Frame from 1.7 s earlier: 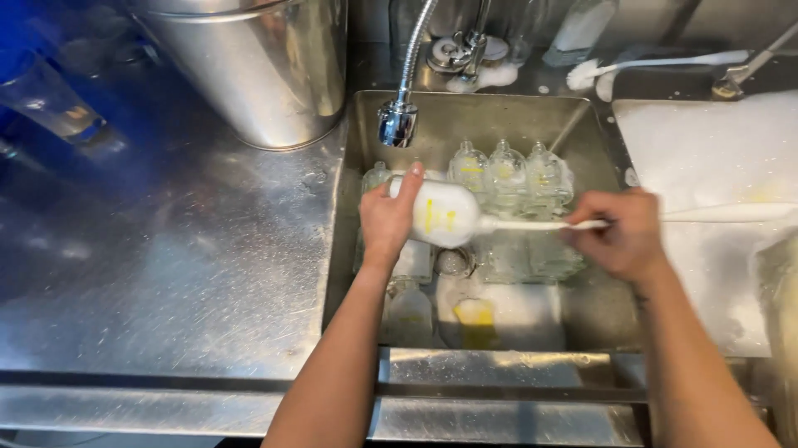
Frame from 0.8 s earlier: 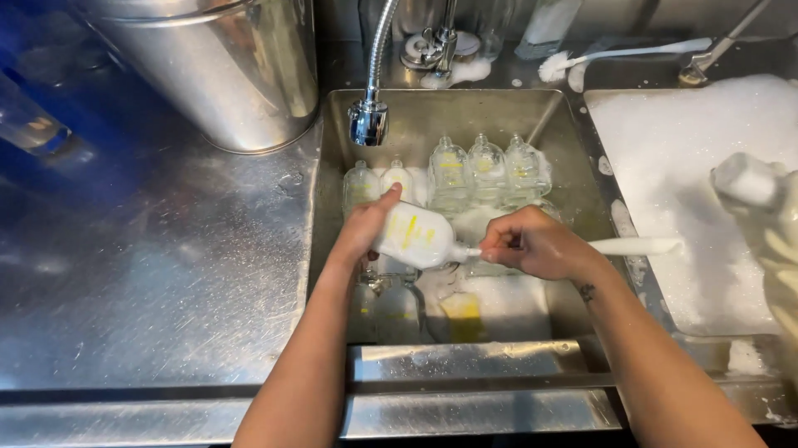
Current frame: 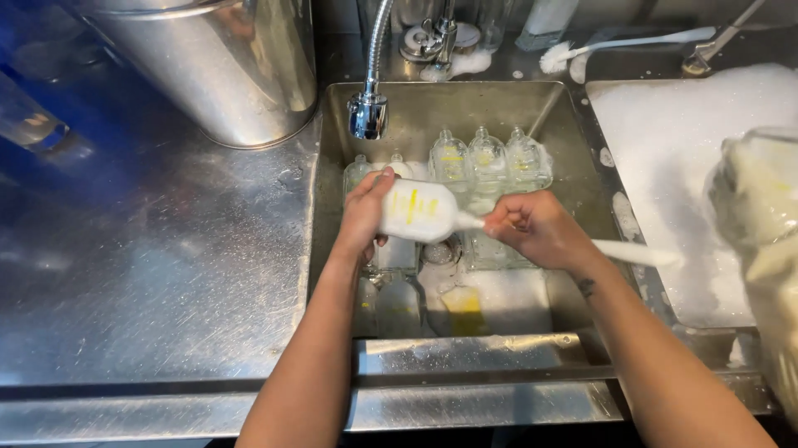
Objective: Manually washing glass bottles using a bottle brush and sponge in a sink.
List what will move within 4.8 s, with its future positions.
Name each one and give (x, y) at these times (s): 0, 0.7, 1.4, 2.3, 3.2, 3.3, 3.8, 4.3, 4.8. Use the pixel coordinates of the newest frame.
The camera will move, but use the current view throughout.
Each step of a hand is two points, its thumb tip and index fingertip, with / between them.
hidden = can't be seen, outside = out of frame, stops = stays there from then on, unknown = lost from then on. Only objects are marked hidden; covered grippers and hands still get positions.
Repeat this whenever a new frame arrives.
soapy glass bottle with yellow print: (418, 212) (422, 202) (430, 209) (411, 200) (423, 210) (408, 194) (394, 221) (396, 229) (404, 222)
long white bottle brush: (542, 236) (545, 231) (557, 222) (569, 209) (552, 248) (571, 226) (578, 230) (558, 252) (539, 291)
left hand: (390, 170)/(400, 181) (369, 163)/(402, 174) (407, 171)/(412, 198) (390, 167)/(392, 192) (403, 176)/(395, 197) (384, 170)/(386, 198) (377, 192)/(374, 220) (380, 196)/(374, 226) (415, 222)/(377, 203)
right hand: (493, 235)/(486, 233) (495, 217)/(490, 210) (500, 217)/(497, 219) (546, 203)/(544, 204) (489, 227)/(487, 219) (512, 214)/(512, 212) (521, 233)/(522, 235) (533, 249)/(538, 258) (504, 294)/(505, 295)

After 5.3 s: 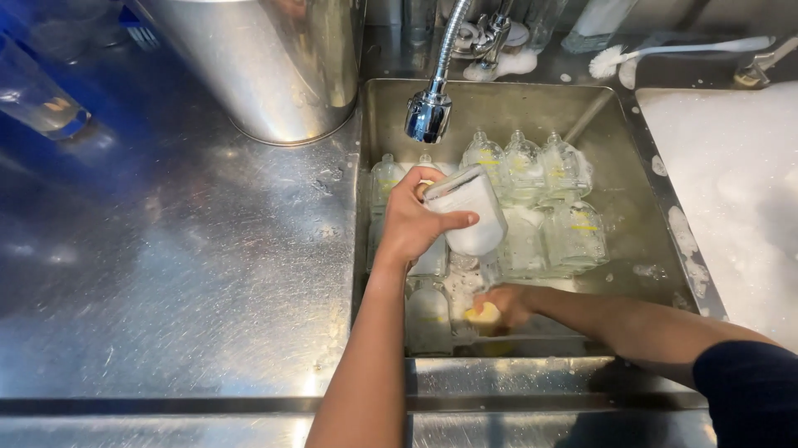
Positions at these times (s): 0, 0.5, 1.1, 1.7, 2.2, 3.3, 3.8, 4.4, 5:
soapy glass bottle with yellow print: (468, 214) (466, 201) (459, 188) (470, 204) (519, 230) (474, 228) (503, 232) (525, 220) (498, 225)
yellow and green sponge: (484, 314) (482, 314) (515, 309) (533, 317) (531, 178) hidden hidden (525, 195) hidden
left hand: (473, 222)/(446, 185) (474, 195)/(452, 165) (460, 176)/(421, 163) (462, 159)/(440, 157) (494, 192)/(484, 202) (446, 184)/(499, 171) (484, 179)/(538, 162) (546, 249)/(536, 227) (526, 192)/(536, 198)
right hand: (497, 334)/(478, 308) (478, 334)/(474, 309) (522, 304)/(508, 297) (550, 332)/(521, 319) (540, 183)/(525, 161) (475, 239)/(458, 203) (507, 199)/(490, 157) (537, 186)/(518, 194) (506, 190)/(491, 157)

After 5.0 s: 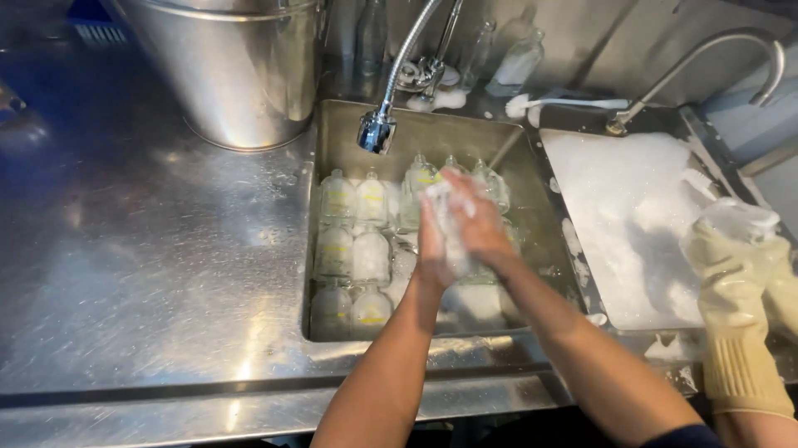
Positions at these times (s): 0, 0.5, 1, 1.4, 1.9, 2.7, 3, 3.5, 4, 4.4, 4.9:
soapy glass bottle with yellow print: (446, 228) (450, 233) (450, 223) (451, 224) (438, 232) (472, 219) (477, 213) (441, 202) (439, 204) (444, 208) (450, 208)
yellow and green sponge: hidden hidden (482, 213) (480, 217) hidden hidden hidden (469, 206) (477, 235) hidden hidden
left hand: (470, 199)/(478, 207) (413, 183)/(481, 183) (463, 172)/(447, 205) (453, 181)/(456, 208) (454, 185)/(485, 193) (490, 238)/(485, 219) (499, 235)/(493, 207) (449, 199)/(453, 196) (429, 177)/(427, 172) (470, 214)/(435, 164) (469, 215)/(442, 166)
right hand: (454, 196)/(443, 169) (456, 225)/(442, 202) (470, 227)/(463, 198) (464, 214)/(457, 184) (447, 221)/(440, 185) (489, 180)/(474, 174) (495, 175)/(479, 173) (463, 212)/(474, 169) (463, 256)/(485, 213) (436, 263)/(438, 224) (440, 244)/(449, 237)

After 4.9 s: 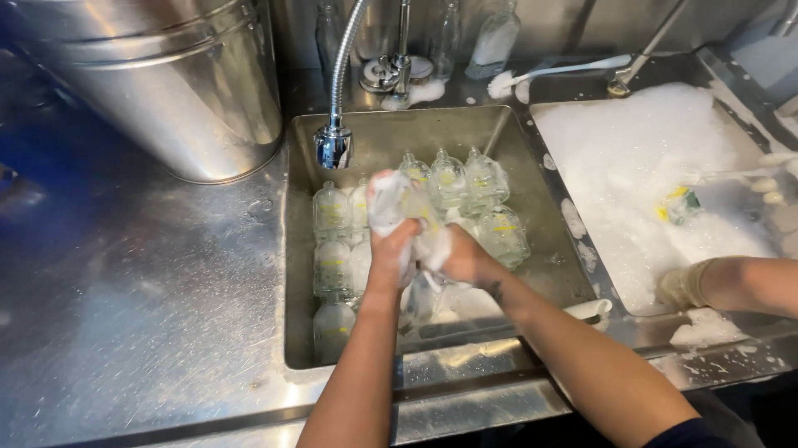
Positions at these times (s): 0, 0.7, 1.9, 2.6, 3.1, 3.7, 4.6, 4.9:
soapy glass bottle with yellow print: (407, 219) (411, 227) (327, 209) stops
yellow and green sponge: hidden hidden (434, 304) (445, 319) stops
left hand: (428, 223)/(392, 174) (426, 222)/(399, 183) (320, 202)/(323, 217) (400, 212)/(399, 221) (451, 276)/(438, 255) (456, 287)/(443, 255) (460, 291)/(451, 267) (456, 293)/(450, 268)
right hand: (419, 250)/(429, 242) (423, 278)/(418, 262) (442, 297)/(429, 284) (459, 273)/(437, 258) (592, 237)/(585, 224) (615, 253)/(615, 257) (672, 156)/(647, 156) (705, 157)/(669, 161)

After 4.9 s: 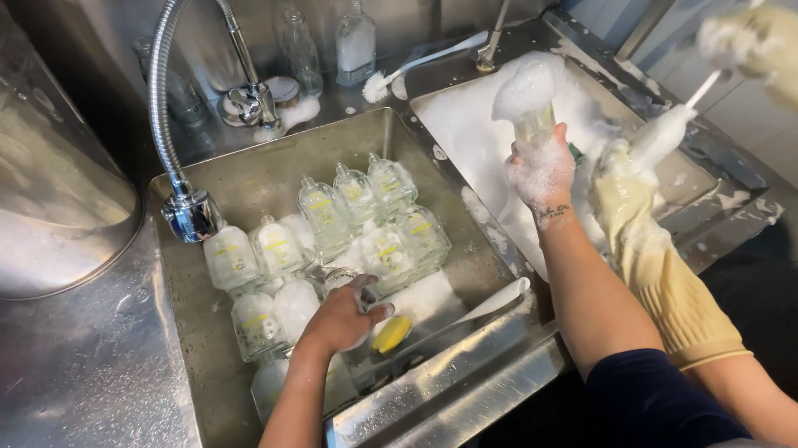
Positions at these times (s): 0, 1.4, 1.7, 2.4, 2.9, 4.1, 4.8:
clear glass bottle with yellow print: (531, 118) (524, 112) (524, 113) (356, 183) (330, 283) (248, 273) (273, 260)
left hand: (386, 315)/(375, 288) (383, 314)/(372, 287) (385, 312)/(374, 285) (457, 307)/(432, 249) (302, 263)/(303, 266) (218, 274)/(226, 284) (277, 250)/(257, 255)
right hand: (565, 119)/(538, 130) (559, 120)/(529, 121) (557, 118)/(529, 125) (391, 183)/(385, 198) (341, 257)/(339, 238) (259, 142)/(255, 85) (272, 152)/(241, 111)

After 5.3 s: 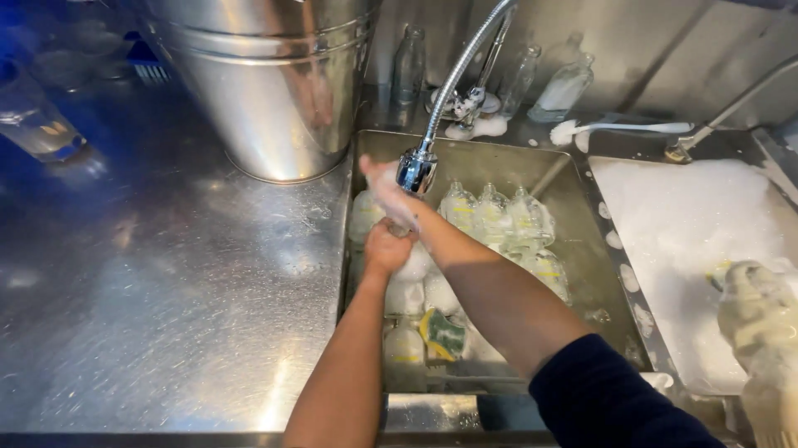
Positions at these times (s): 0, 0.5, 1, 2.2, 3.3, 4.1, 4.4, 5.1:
long white bottle brush: (511, 381) (511, 381) (511, 381) (511, 381) (511, 381) (551, 359) (655, 284) (631, 272)
clear glass bottle with yellow print: (411, 255) (404, 255) (408, 250) (424, 209) (457, 270) (440, 254) (419, 248) (408, 252)
chrome faucet handle: (468, 112) (468, 112) (468, 112) (468, 112) (461, 93) (461, 110) stops
left hand: (416, 235)/(402, 225) (405, 227)/(384, 231) (403, 223)/(381, 224) (400, 187)/(398, 192) (423, 241)/(423, 252) (434, 246)/(412, 227) (403, 234)/(383, 234) (390, 241)/(375, 238)
right hand: (360, 159)/(367, 185) (394, 130)/(386, 156) (396, 146)/(390, 173) (475, 216)/(473, 231) (451, 130)/(439, 106) (549, 366)/(532, 361) (631, 288)/(603, 276) (628, 280)/(615, 277)

